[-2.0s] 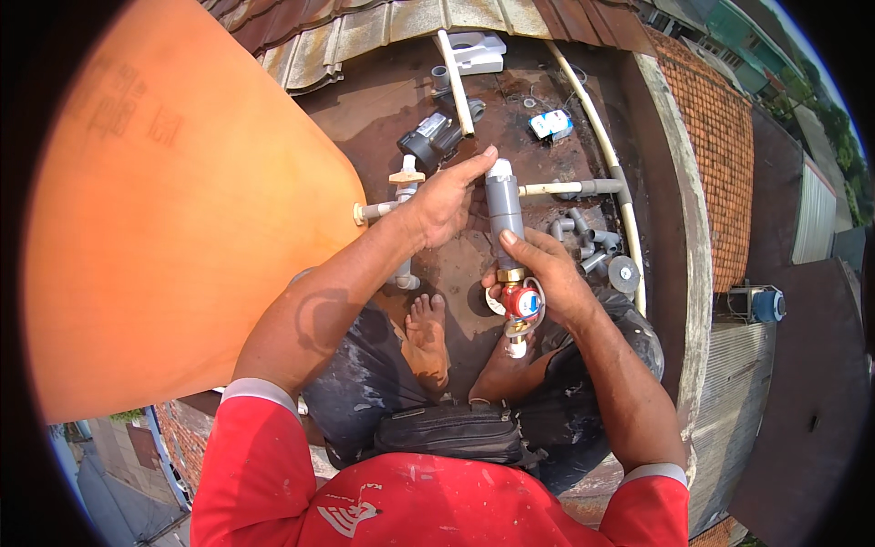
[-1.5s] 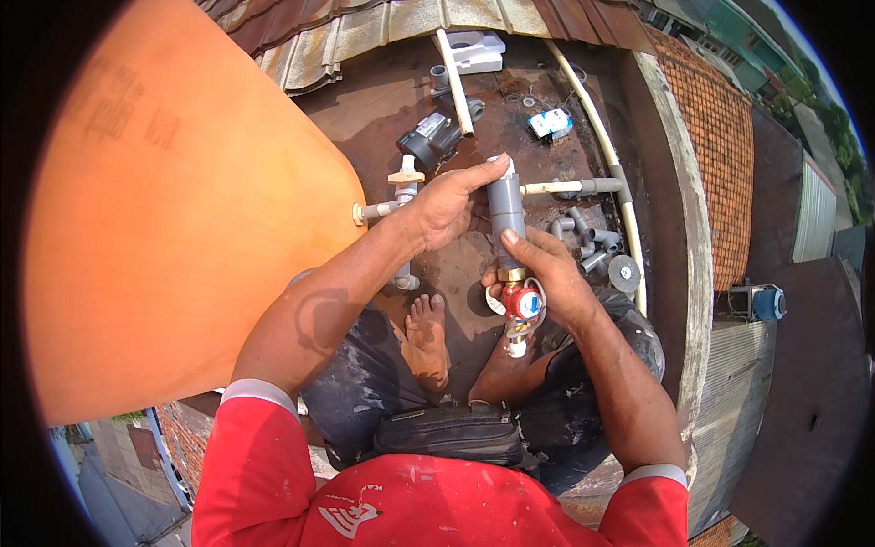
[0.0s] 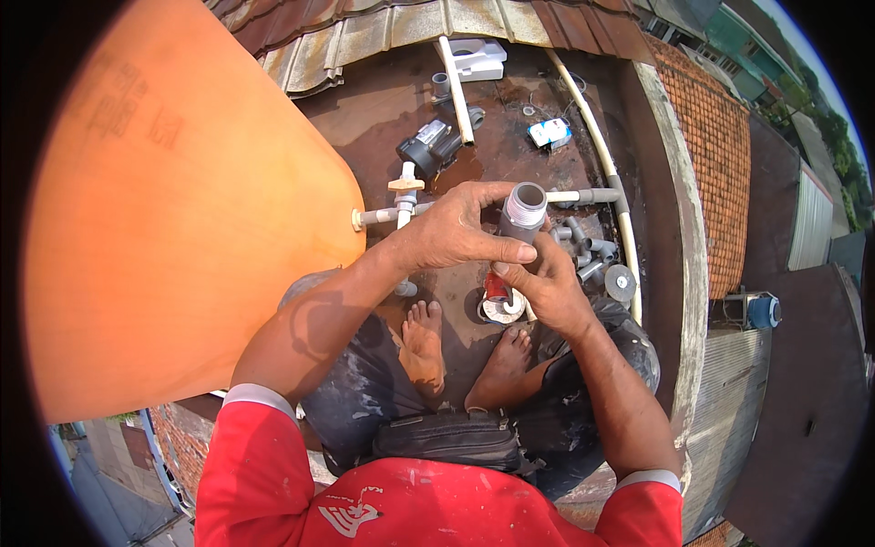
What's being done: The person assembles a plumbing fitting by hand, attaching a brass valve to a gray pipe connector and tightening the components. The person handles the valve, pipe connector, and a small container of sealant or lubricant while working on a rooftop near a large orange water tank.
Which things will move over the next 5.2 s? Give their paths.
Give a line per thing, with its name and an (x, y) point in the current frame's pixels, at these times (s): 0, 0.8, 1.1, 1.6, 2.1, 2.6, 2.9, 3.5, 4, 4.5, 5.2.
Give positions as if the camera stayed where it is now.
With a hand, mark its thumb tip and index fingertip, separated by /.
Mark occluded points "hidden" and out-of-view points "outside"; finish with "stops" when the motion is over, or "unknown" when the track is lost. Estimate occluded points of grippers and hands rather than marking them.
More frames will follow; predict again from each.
gray PVC pipe connector with white taped thread: (521, 222) (518, 271) (512, 280) (489, 201) (504, 205) (509, 205) (512, 205) (520, 207) (534, 204) stops
brass valve with red cap and wire: (499, 289) hidden hidden (504, 305) (506, 312) (511, 312) (514, 312) (523, 311) (532, 309) (533, 309) (530, 316)
left hand: (531, 259)/(542, 224) (514, 313)/(548, 270) (509, 320)/(547, 276) (488, 192)/(517, 174) (498, 179)/(533, 178) (506, 176)/(536, 184) (506, 174)/(537, 184) (546, 239)/(547, 236) (557, 237)/(553, 263) (558, 240)/(556, 252) (544, 214)/(557, 229)
right hand: (498, 263)/(498, 230) (499, 277)/(506, 229) (497, 280)/(507, 231) (487, 283)/(480, 252) (501, 279)/(483, 282) (493, 267)/(482, 278) (496, 267)/(483, 278) (503, 270)/(490, 277) (517, 269)/(503, 273) (517, 272)/(504, 277) (511, 280)/(501, 280)

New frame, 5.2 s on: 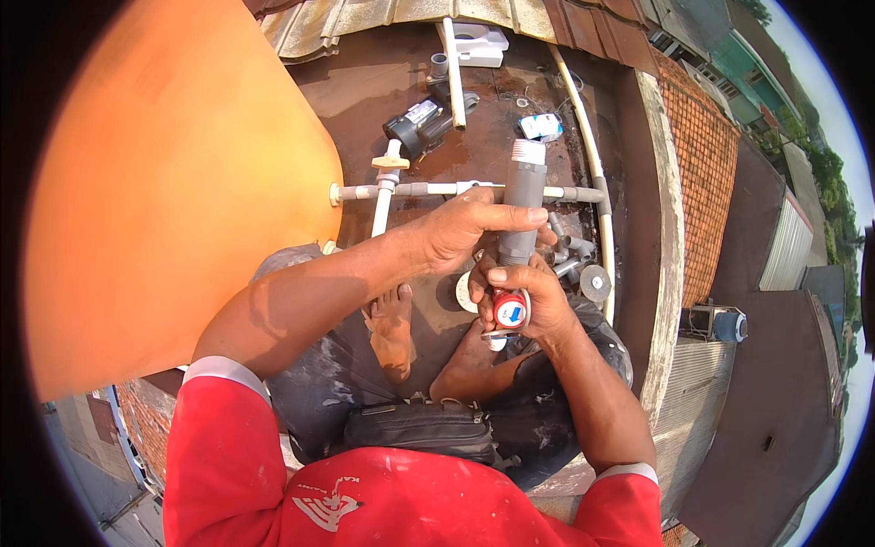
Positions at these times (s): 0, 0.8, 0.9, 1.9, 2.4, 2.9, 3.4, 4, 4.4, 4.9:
gray PVC pipe connector with white taped thread: (522, 198) (492, 222) (491, 220) (476, 200) (468, 184) (498, 233) (510, 225) (521, 214) (528, 191) (512, 198)
brass valve with red cap and wire: (510, 309) (481, 338) (480, 337) (487, 301) (492, 284) (466, 362) (473, 355) (472, 326) (477, 280) (491, 308)
left hand: (537, 208)/(545, 225) (533, 220)/(525, 230) (534, 219)/(524, 229) (513, 163)/(501, 171) (503, 138)/(490, 157) (529, 211)/(522, 230) (571, 207)/(549, 215) (581, 199)/(561, 208) (579, 174)/(563, 177) (564, 181)/(559, 185)
right hand: (494, 271)/(482, 270) (445, 308)/(444, 300) (445, 305)/(444, 298) (498, 252)/(452, 276) (509, 243)/(462, 269) (464, 340)/(452, 326) (453, 317)/(457, 301) (458, 288)/(458, 265) (474, 242)/(477, 245) (476, 261)/(469, 257)

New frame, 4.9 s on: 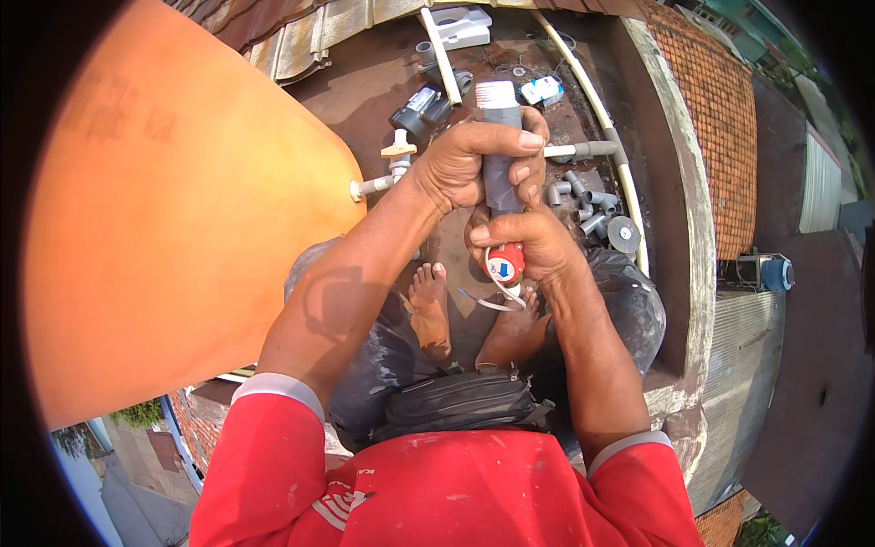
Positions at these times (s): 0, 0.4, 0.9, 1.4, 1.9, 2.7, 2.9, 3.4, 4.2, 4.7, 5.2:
gray PVC pipe connector with white taped thread: (500, 150) (508, 136) (497, 144) (452, 196) (468, 241) (464, 246) (457, 242) (462, 245) (467, 258) (468, 257) (466, 249)
brass valve with red cap and wire: (506, 263) (511, 241) (511, 247) (532, 240) (525, 246) (507, 265) (502, 263) (498, 275) (499, 286) (498, 279) (511, 255)
left hand: (545, 125)/(544, 130) (513, 135)/(523, 121) (506, 140)/(502, 119) (488, 181)/(478, 176) (510, 240)/(502, 221) (502, 247)/(496, 232) (493, 246)/(496, 230) (494, 248)/(496, 235) (503, 250)/(506, 253) (505, 241)/(515, 248) (503, 216)/(512, 242)
right hand: (483, 218)/(478, 217) (480, 204)/(487, 205) (482, 207)/(494, 213) (592, 161)/(513, 187) (573, 181)/(519, 169) (526, 251)/(520, 204) (523, 255)/(517, 217) (525, 260)/(519, 236) (526, 278)/(525, 252) (524, 265)/(520, 247) (535, 236)/(530, 226)

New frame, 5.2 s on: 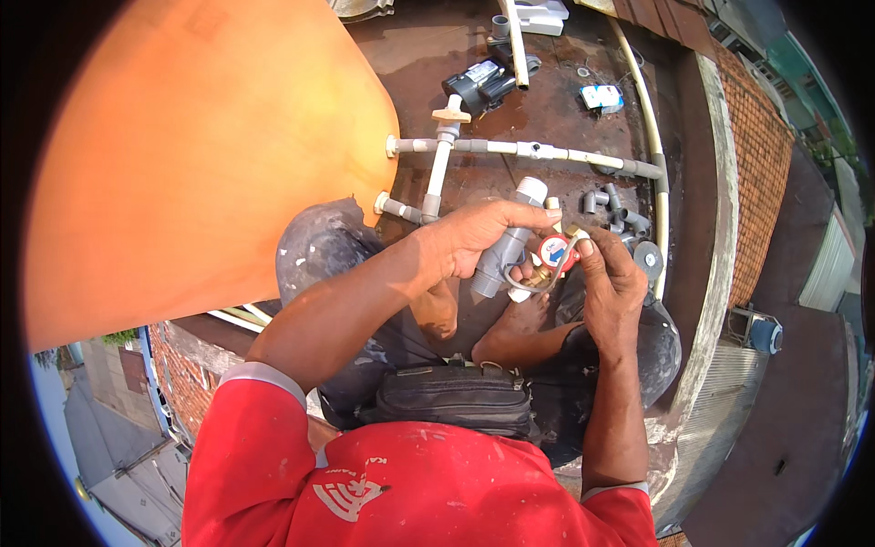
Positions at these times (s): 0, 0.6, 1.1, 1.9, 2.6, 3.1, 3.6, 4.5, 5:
gray PVC pipe connector with white taped thread: (509, 237) (534, 216) (528, 206) (519, 196) (505, 173) (518, 178) (493, 148) (503, 146) (535, 151)
brass valve with red cap and wire: (554, 254) (601, 237) (607, 236) (610, 237) (520, 287) (492, 308) (504, 296) (525, 269) (543, 265)
left hand: (557, 213)/(557, 242) (571, 191)/(572, 209) (557, 174)/(558, 199) (516, 145)/(532, 177) (494, 130)/(513, 154) (510, 129)/(517, 145) (466, 111)/(492, 129) (526, 141)/(531, 134) (554, 193)/(564, 144)
right hand: (583, 243)/(579, 231) (635, 230)/(628, 219) (642, 234)/(640, 223) (644, 236)/(640, 225) (543, 258)/(544, 237) (502, 277)/(507, 227) (511, 266)/(515, 229) (549, 243)/(562, 214) (567, 240)/(583, 213)

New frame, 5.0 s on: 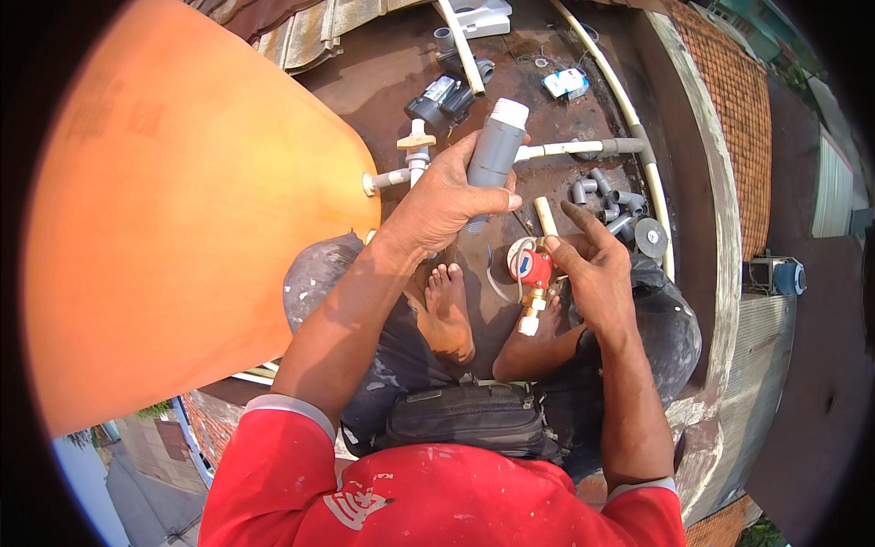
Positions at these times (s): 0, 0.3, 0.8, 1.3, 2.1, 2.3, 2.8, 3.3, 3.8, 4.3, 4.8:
gray PVC pipe connector with white taped thread: (494, 159) (503, 158) (507, 168) (503, 167) (504, 168) (504, 168) (502, 166) (503, 167) (523, 185) (536, 193) (539, 180)
brass valve with red cap and wire: (535, 271) (536, 269) (536, 269) (535, 269) (533, 271) (533, 271) (533, 270) (534, 270) (533, 272) (539, 273) (550, 253)
left hand: (522, 197)/(523, 143) (521, 200)/(511, 168) (511, 203)/(493, 169) (513, 201)/(493, 171) (511, 202)/(492, 172) (510, 203)/(490, 170) (510, 205)/(491, 169) (508, 205)/(489, 167) (528, 227)/(526, 197) (539, 244)/(546, 197) (540, 227)/(540, 182)
right hand: (552, 240)/(565, 207) (553, 239)/(566, 207) (552, 240)/(568, 209) (552, 240)/(568, 210) (550, 241)/(567, 210) (550, 241)/(567, 211) (550, 242)/(568, 211) (550, 241)/(568, 211) (551, 242)/(566, 212) (553, 236)/(561, 211) (567, 217)/(535, 214)

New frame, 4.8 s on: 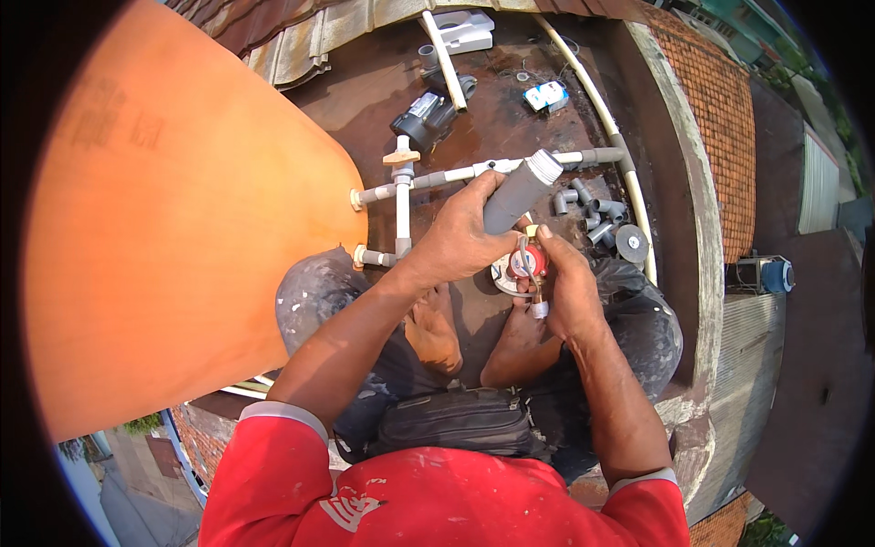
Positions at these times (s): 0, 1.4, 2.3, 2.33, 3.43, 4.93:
gray PVC pipe connector with white taped thread: (518, 193) (507, 200) (471, 172) (467, 169) (436, 209) (441, 226)
brass valve with red cap and wire: (530, 263) (526, 284) (541, 266) (549, 263) (485, 231) (491, 265)
left hand: (520, 238)/(519, 195) (517, 263)/(524, 190) (462, 151)/(485, 168) (463, 150)/(481, 167) (471, 218)/(455, 206) (480, 277)/(480, 239)
right hand: (546, 227)/(515, 226) (540, 246)/(511, 253) (564, 236)/(540, 236) (572, 233)/(547, 230) (567, 251)/(568, 238) (516, 269)/(517, 223)

